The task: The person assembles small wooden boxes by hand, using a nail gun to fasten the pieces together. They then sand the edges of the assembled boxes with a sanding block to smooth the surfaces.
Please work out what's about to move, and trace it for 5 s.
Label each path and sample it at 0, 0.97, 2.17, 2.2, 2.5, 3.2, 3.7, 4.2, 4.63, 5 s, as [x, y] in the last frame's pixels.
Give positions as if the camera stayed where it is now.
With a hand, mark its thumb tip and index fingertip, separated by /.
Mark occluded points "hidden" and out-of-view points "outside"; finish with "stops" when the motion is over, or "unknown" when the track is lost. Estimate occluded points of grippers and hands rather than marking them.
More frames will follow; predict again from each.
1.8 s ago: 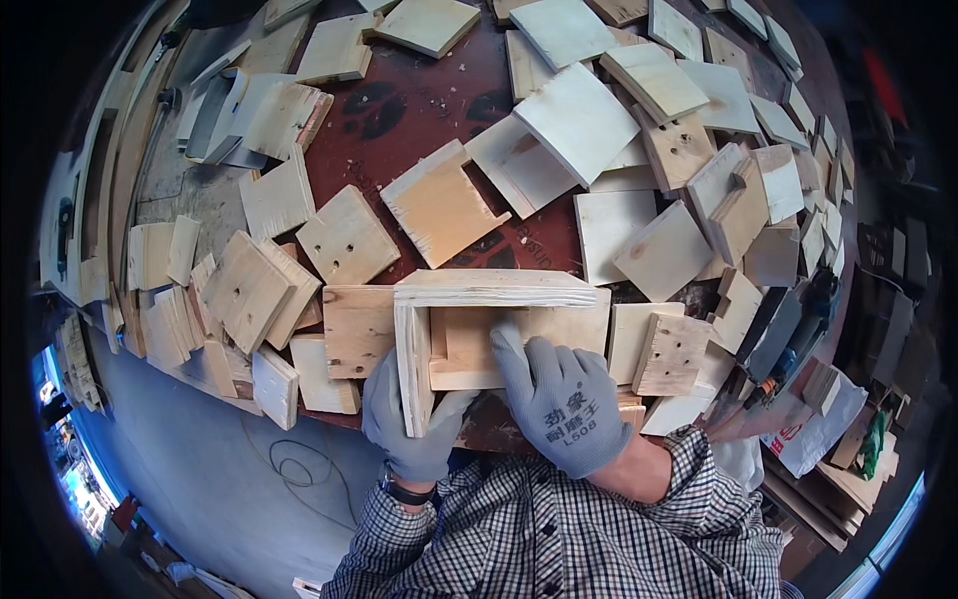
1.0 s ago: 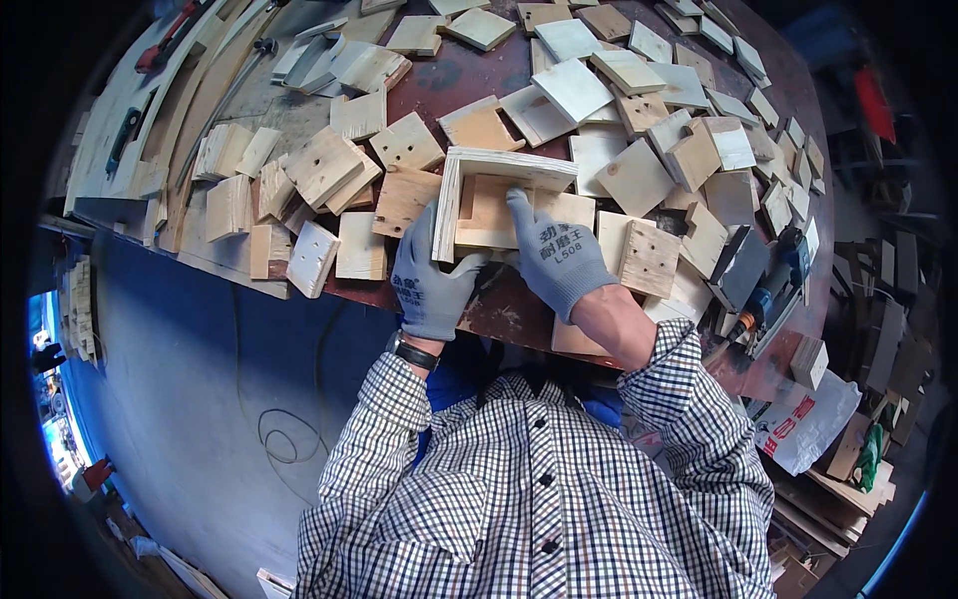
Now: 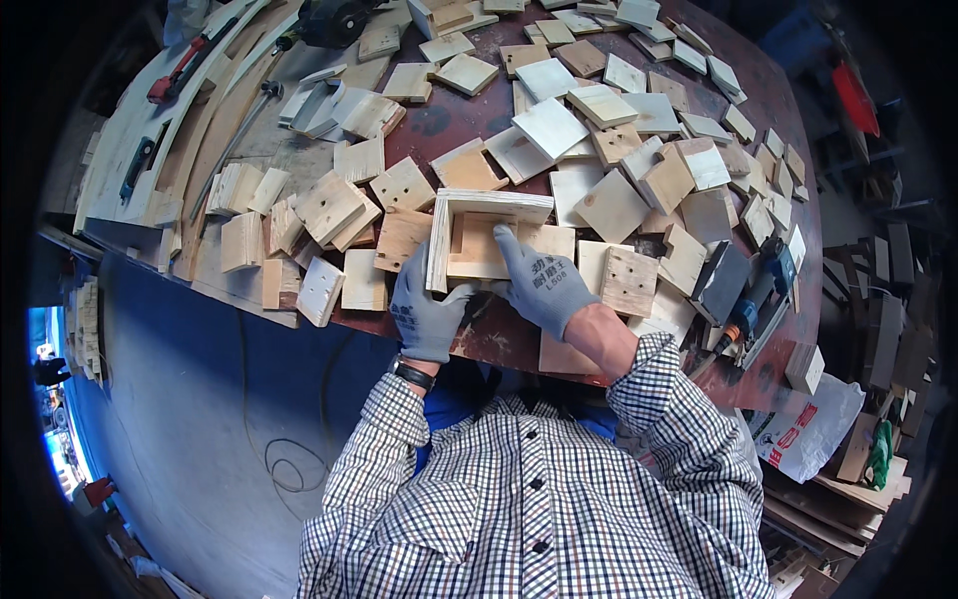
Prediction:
tan plywood block with holes: [479, 241] [495, 257] [471, 250] [473, 250] [471, 247] [469, 260] [467, 253] [467, 241] stops
left hand: [471, 287]/[430, 244] [474, 278]/[430, 241] [475, 284]/[431, 239] [476, 285]/[431, 240] [477, 280]/[427, 240] [473, 291]/[422, 255] [469, 289]/[430, 257] [481, 278]/[476, 250] [469, 268]/[468, 257] [481, 280]/[464, 246]
right hand: [501, 284]/[503, 230] [526, 270]/[532, 263] [502, 282]/[499, 230] [501, 281]/[499, 230] [513, 280]/[500, 234] [511, 287]/[494, 241] [508, 283]/[495, 238] [530, 256]/[493, 230] [788, 309]/[785, 284] [777, 316]/[779, 308]

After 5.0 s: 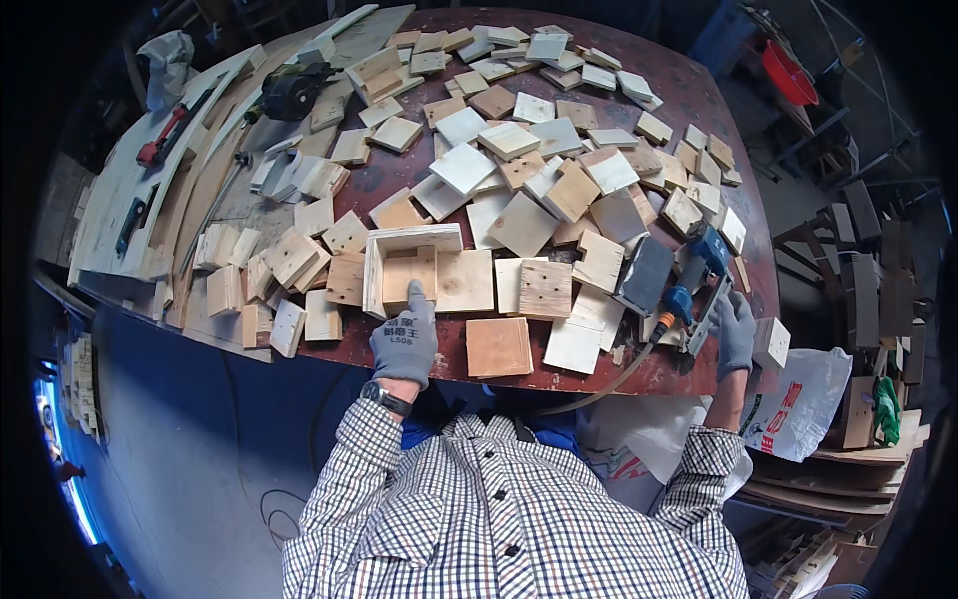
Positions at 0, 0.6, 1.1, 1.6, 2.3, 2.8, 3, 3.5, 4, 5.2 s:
blue pneumatic nail gun: [698, 279] [702, 264] [755, 272] [463, 222] [446, 242] [446, 242] [445, 244] [440, 240] [446, 243] [423, 248]
left hand: [423, 313]/[406, 286] [435, 309]/[421, 286] [434, 308]/[425, 282] [432, 314]/[426, 286] [436, 317]/[431, 293] [429, 325]/[425, 298] [426, 329]/[425, 301] [435, 327]/[429, 300] [437, 319]/[434, 295] [427, 315]/[429, 288]
right hand: [720, 296]/[723, 288] [677, 265]/[709, 266] [741, 255]/[746, 257] [489, 247]/[491, 239] [463, 268]/[467, 263] [459, 279]/[469, 278] [460, 284]/[466, 281] [457, 274]/[455, 263] [470, 275]/[465, 258] [440, 278]/[446, 273]

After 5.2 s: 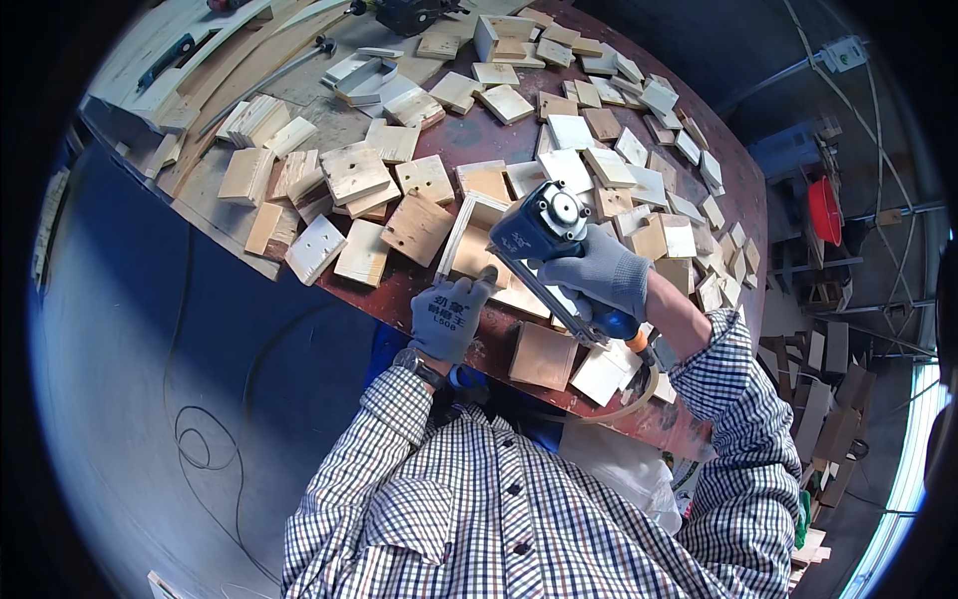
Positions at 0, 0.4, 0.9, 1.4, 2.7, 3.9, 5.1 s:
blue pneumatic nail gun: [545, 240] [518, 243] [523, 249] [696, 285] [688, 408] [682, 400] [682, 403]
orange-brown plywood square: [543, 356] [543, 356] [543, 356] [543, 356] [527, 328] [511, 343] [508, 264]
left hand: [476, 293]/[492, 269] [485, 290]/[475, 295] [484, 299]/[470, 307] [484, 323]/[487, 298] [479, 365]/[515, 275] [480, 363]/[506, 302] [475, 288]/[512, 226]
right hand: [545, 274]/[538, 268] [515, 278]/[518, 274] [514, 285]/[507, 265] [672, 315]/[663, 292] [667, 413]/[674, 398] [653, 411]/[665, 392] [652, 413]/[659, 397]

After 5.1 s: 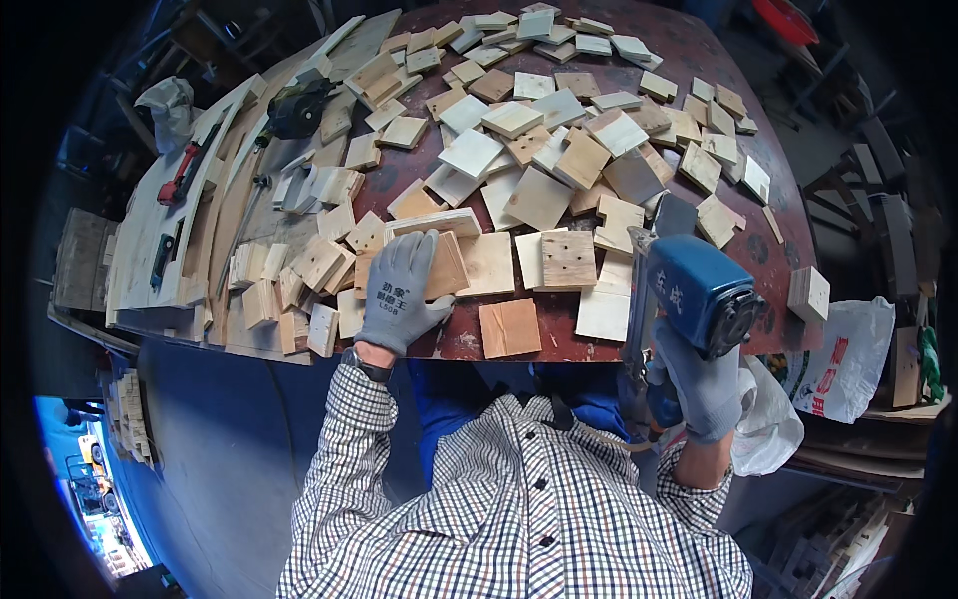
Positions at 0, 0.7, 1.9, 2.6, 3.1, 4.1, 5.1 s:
blue pneumatic nail gun: [692, 302] [686, 305] [683, 300] [677, 305] [688, 305] [682, 303] [642, 287]
orange-brown plywood square: [440, 265] [432, 246] hidden hidden hidden hidden hidden
orange-brown plywood square: [509, 328] [509, 328] [422, 258] [430, 257] stops
left hand: [447, 298]/[434, 231] [410, 279]/[416, 241] [425, 293]/[413, 253] [431, 289]/[420, 252] [465, 285]/[409, 248] [419, 293]/[389, 251] [422, 296]/[411, 254]
right hand: [655, 333]/[662, 309] [651, 334]/[655, 312] [648, 330]/[655, 304] [644, 335]/[651, 308] [651, 335]/[660, 307] [647, 334]/[654, 308] [616, 324]/[622, 312]

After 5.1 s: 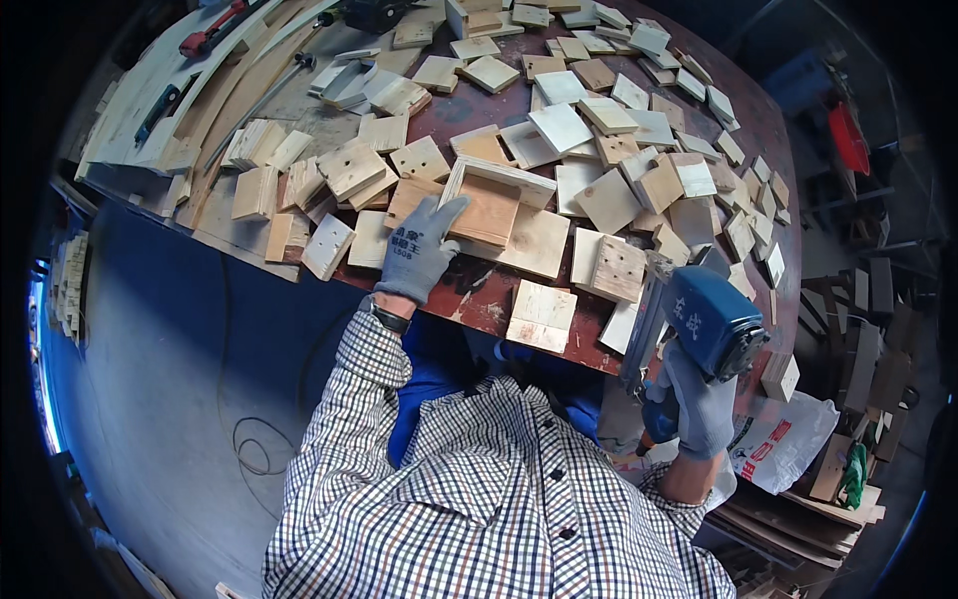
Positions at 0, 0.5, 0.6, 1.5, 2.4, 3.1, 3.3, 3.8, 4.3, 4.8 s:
blue pneumatic nail gun: [700, 326] [699, 329] [697, 328] [656, 280] [560, 189] [558, 188] [565, 188] [550, 186] [518, 204] [514, 213]
left hand: [454, 245]/[464, 198] [468, 253]/[462, 199] [465, 252]/[461, 200] [488, 249]/[473, 203] [488, 250]/[478, 209] [491, 251]/[480, 209] [492, 254]/[482, 213] [492, 234]/[452, 170] [477, 241]/[452, 190] [485, 243]/[457, 204]
right hand: [669, 349]/[673, 339] [665, 351]/[672, 337] [663, 352]/[670, 337] [628, 313]/[629, 296] [555, 219]/[552, 204] [556, 218]/[548, 199] [559, 222]/[556, 205] [544, 218]/[542, 216] [519, 239]/[508, 226] [517, 252]/[523, 254]

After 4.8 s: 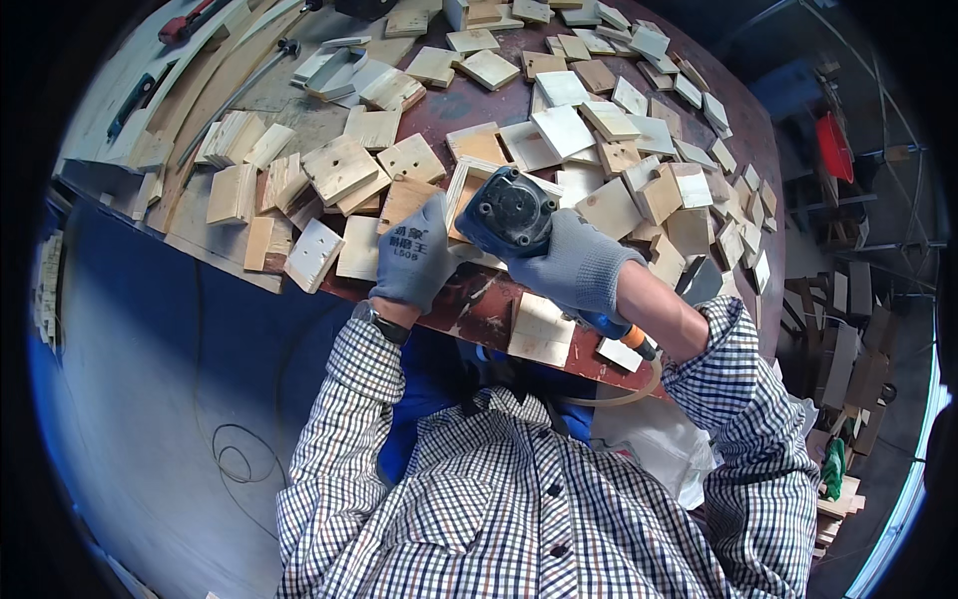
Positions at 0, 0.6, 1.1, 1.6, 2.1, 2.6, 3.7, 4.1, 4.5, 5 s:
blue pneumatic nail gun: [512, 222] [726, 340] [710, 384] [709, 379] [712, 378] [706, 373] [713, 375] [715, 374] [702, 372] [704, 374]
plywood square with chipped orange face: [542, 329] [542, 329] [528, 319] [523, 301] [465, 281] [467, 224] [478, 206] stops
left hand: [476, 247]/[447, 207] [524, 336]/[546, 266] [509, 340]/[541, 277] [512, 348]/[519, 233] [405, 308]/[470, 216] [478, 261]/[448, 165] [548, 361]/[577, 303] [543, 348]/[573, 286] [438, 229]/[476, 194] [462, 176]/[474, 159]
right hand: [515, 264]/[519, 264] [690, 357]/[695, 337] [672, 403]/[685, 384] [672, 396]/[686, 373] [677, 394]/[684, 377] [670, 394]/[681, 371] [679, 390]/[685, 374] [679, 389]/[685, 376] [666, 395]/[679, 370] [667, 396]/[680, 373]

